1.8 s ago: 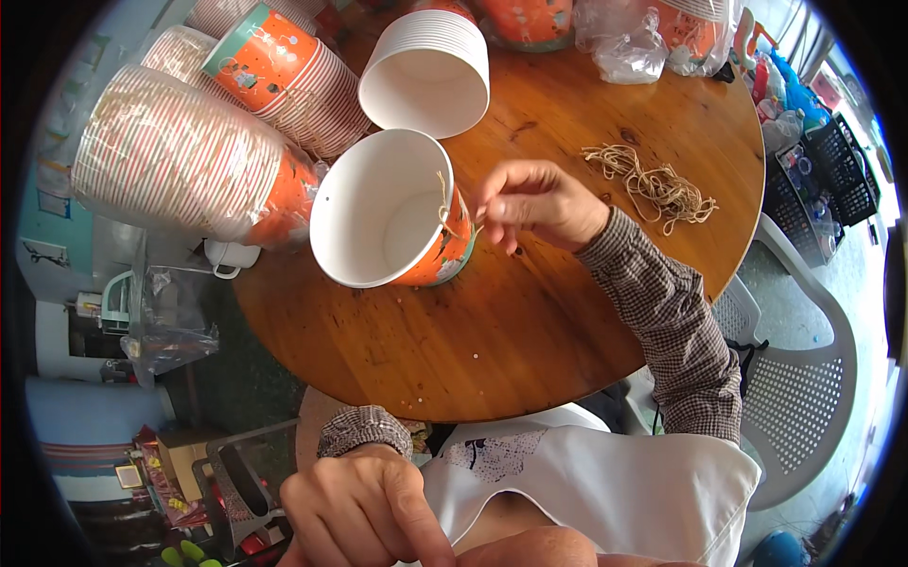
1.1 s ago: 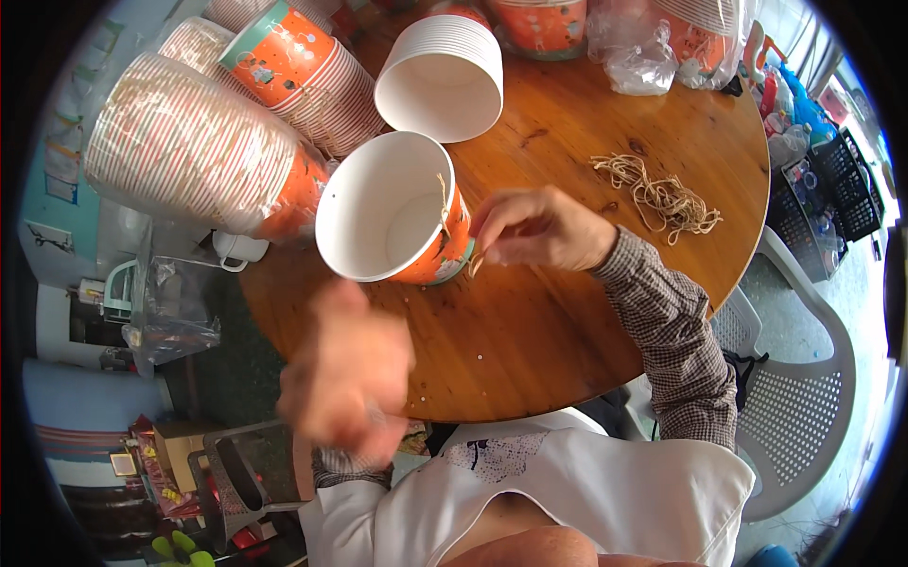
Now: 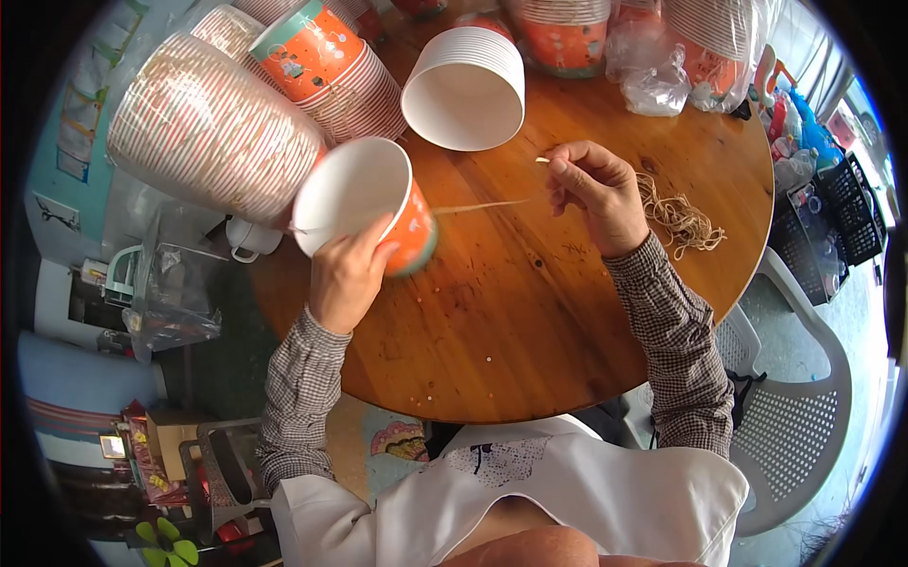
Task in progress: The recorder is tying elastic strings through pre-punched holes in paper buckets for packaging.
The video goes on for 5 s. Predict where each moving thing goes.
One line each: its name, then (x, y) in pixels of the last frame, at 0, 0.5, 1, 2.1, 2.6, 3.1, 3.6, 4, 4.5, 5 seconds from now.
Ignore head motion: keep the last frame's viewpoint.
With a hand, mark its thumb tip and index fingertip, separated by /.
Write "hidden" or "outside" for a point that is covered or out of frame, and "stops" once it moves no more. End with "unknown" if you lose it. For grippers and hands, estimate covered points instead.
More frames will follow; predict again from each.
orange paper bucket: (366, 206) (417, 211) (418, 211) (436, 203) (437, 204) (437, 197) (446, 198) (433, 189) (422, 169) (418, 149)
beige elastic string: (482, 206) (463, 197) (609, 121) (484, 158) (486, 158) (504, 164) (496, 160) (452, 226) (430, 169) (435, 133)
left hand: (390, 242)/(390, 210) (423, 260)/(425, 223) (405, 281)/(416, 262) (458, 243)/(455, 204) (460, 246)/(458, 204) (462, 250)/(462, 230) (458, 256)/(449, 250) (445, 222)/(437, 212) (430, 181)/(431, 178) (443, 161)/(451, 164)
right hand: (556, 162)/(550, 169) (501, 218)/(498, 219) (632, 126)/(620, 125) (498, 228)/(506, 220) (494, 231)/(502, 223) (500, 239)/(501, 221) (486, 227)/(488, 208) (466, 234)/(460, 221) (468, 177)/(457, 160) (454, 129)/(446, 115)

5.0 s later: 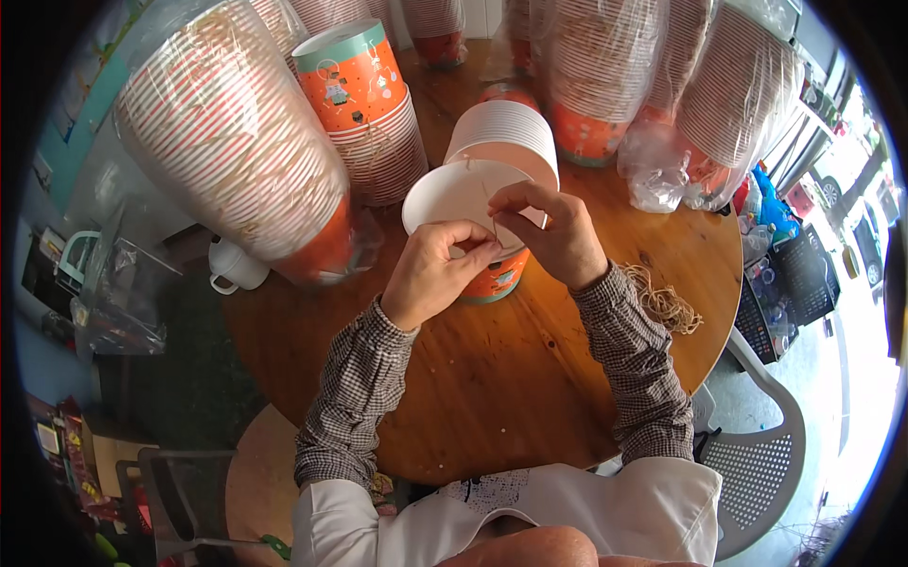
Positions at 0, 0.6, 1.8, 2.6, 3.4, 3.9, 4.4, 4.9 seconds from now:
orange paper bucket: (474, 227) (472, 228) (475, 236) (473, 244) (480, 248) stops
beige elastic string: (490, 213) (487, 213) (474, 223) (496, 223) (487, 228) (476, 228) stops
left hand: (495, 244)/(495, 245) (487, 233)/(486, 236) (469, 244)/(466, 239) (488, 248)/(492, 228) (485, 241)/(494, 247) (472, 230)/(482, 232) (474, 230)/(478, 229) (467, 226)/(467, 224)
right hand: (509, 213)/(505, 199) (510, 226)/(504, 216) (525, 229)/(524, 224) (510, 236)/(507, 227) (498, 245)/(497, 232) (493, 239)/(483, 235) (488, 244)/(484, 243) (488, 233)/(492, 228)

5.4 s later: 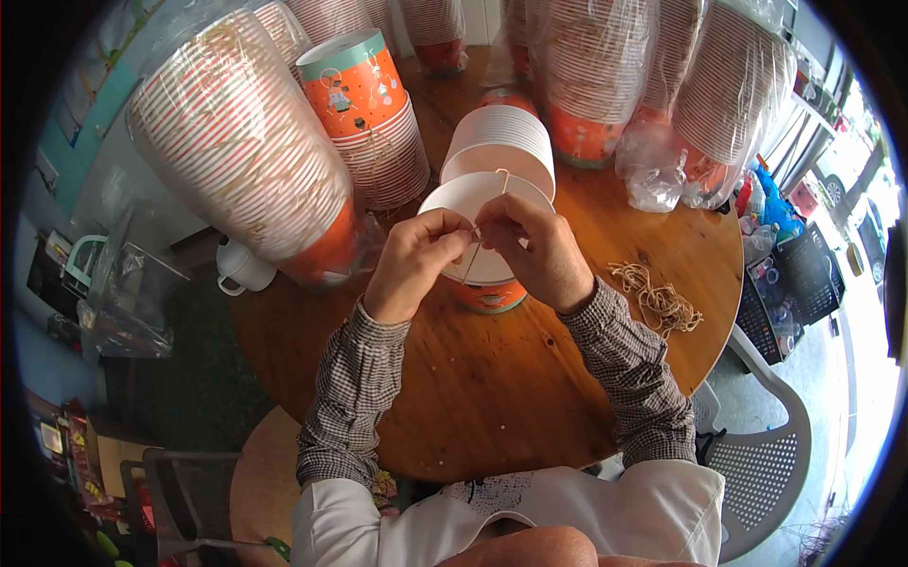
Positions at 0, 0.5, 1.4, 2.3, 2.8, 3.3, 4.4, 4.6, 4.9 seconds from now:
orange paper bucket: (487, 242) (501, 251) (503, 246) (504, 243) (481, 235) (467, 186) (348, 57) (352, 73) (355, 75)
beige elastic string: (477, 235) (478, 245) (487, 241) (524, 226) (519, 248) (381, 153) hidden hidden hidden
left hand: (466, 231)/(473, 230) (464, 224)/(478, 226) (473, 267)/(473, 260) (484, 281)/(473, 283) (474, 287)/(469, 283) (381, 166)/(372, 169) (367, 58)/(352, 50) (350, 45)/(329, 20) (370, 82)/(355, 48)
right hand: (491, 228)/(490, 220) (490, 234)/(489, 225) (503, 216)/(503, 216) (582, 176)/(568, 155) (562, 227)/(554, 216) (577, 263)/(571, 237) (547, 295)/(544, 280) (544, 294)/(540, 280) (543, 285)/(542, 274)

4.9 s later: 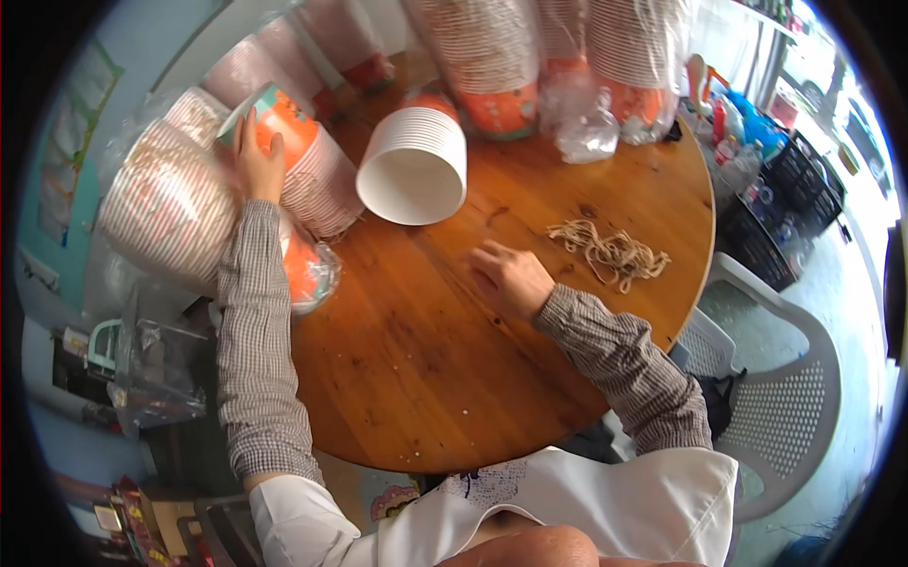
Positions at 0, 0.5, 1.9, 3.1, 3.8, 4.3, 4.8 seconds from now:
beige elastic string: hidden hidden hidden (487, 263) (481, 270) (480, 271) (482, 193)
left hand: (283, 133)/(262, 109) (426, 246)/(425, 234) (511, 290)/(518, 287) (464, 256)/(480, 281) (475, 268)/(467, 273) (474, 269)/(470, 266) (386, 209)/(370, 196)
right hand: (478, 269)/(475, 259) (583, 207)/(588, 202) (604, 199)/(608, 195) (502, 260)/(503, 259) (493, 271)/(499, 267) (493, 273)/(496, 268) (480, 204)/(481, 200)

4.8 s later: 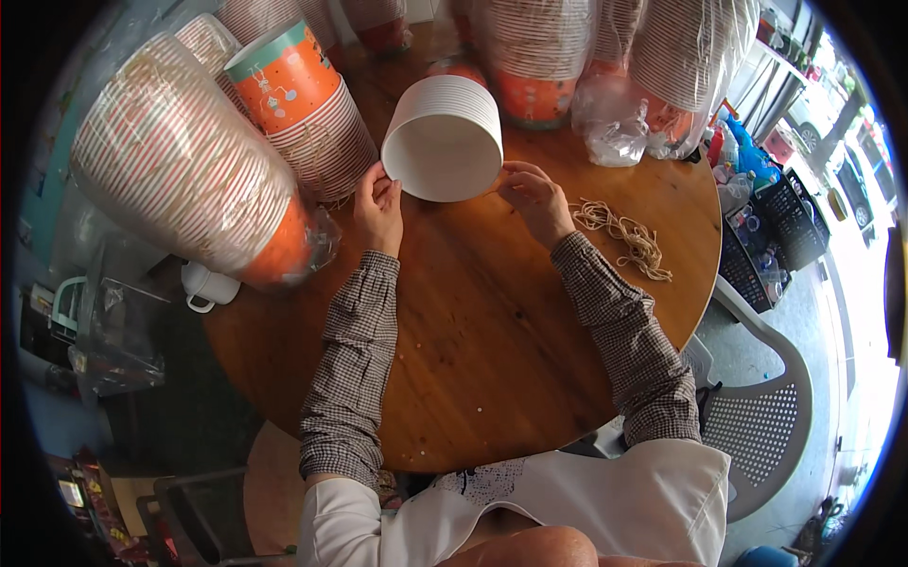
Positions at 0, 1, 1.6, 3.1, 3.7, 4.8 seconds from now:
orange paper bucket: (441, 156) (448, 155) (414, 228) (428, 202) stops
beige elastic string: (508, 177) (501, 184) (526, 193) (557, 242) (566, 255) (567, 257)
left hand: (397, 179)/(381, 162) (405, 179)/(395, 169) (416, 202)/(435, 192) (473, 267)/(450, 229) (473, 268)/(453, 232) (462, 267)/(456, 239)
right hand: (505, 188)/(506, 184) (507, 182)/(507, 178) (545, 192)/(539, 194) (482, 249)/(485, 241) (479, 258)/(482, 251) (479, 250)/(481, 242)

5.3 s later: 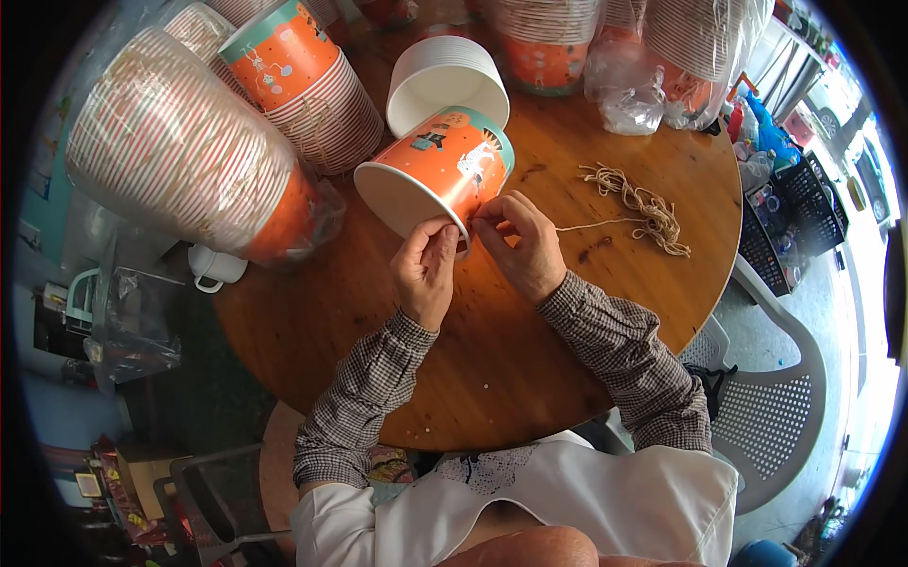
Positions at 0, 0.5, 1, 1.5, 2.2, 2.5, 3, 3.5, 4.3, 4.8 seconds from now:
orange paper bucket: (436, 173) (411, 192) (404, 193) (392, 206) (401, 188) (408, 187) (391, 189) (405, 196) (416, 200) (463, 168)
beige elastic string: (573, 228) (570, 228) (554, 215) (545, 226) (479, 213) (478, 228) (554, 224) (465, 231) (460, 197) (490, 219)
bunch of beige elastic strings: (645, 208) (645, 208) (645, 208) (645, 208) (645, 208) (645, 208) (645, 208) (645, 208) (591, 204) (534, 253)
left hand: (451, 229)/(458, 220) (461, 229)/(457, 218) (439, 237)/(434, 231) (455, 236)/(436, 209) (470, 236)/(470, 214) (478, 242)/(481, 231) (417, 212)/(420, 205) (451, 230)/(451, 222) (363, 188)/(369, 174) (425, 162)/(430, 153)
right hand: (482, 226)/(484, 217) (479, 227)/(482, 218) (469, 241)/(472, 215) (471, 248)/(459, 221) (483, 226)/(485, 225) (486, 221)/(489, 224) (478, 232)/(478, 222) (472, 247)/(468, 234) (501, 218)/(500, 204) (500, 220)/(494, 202)

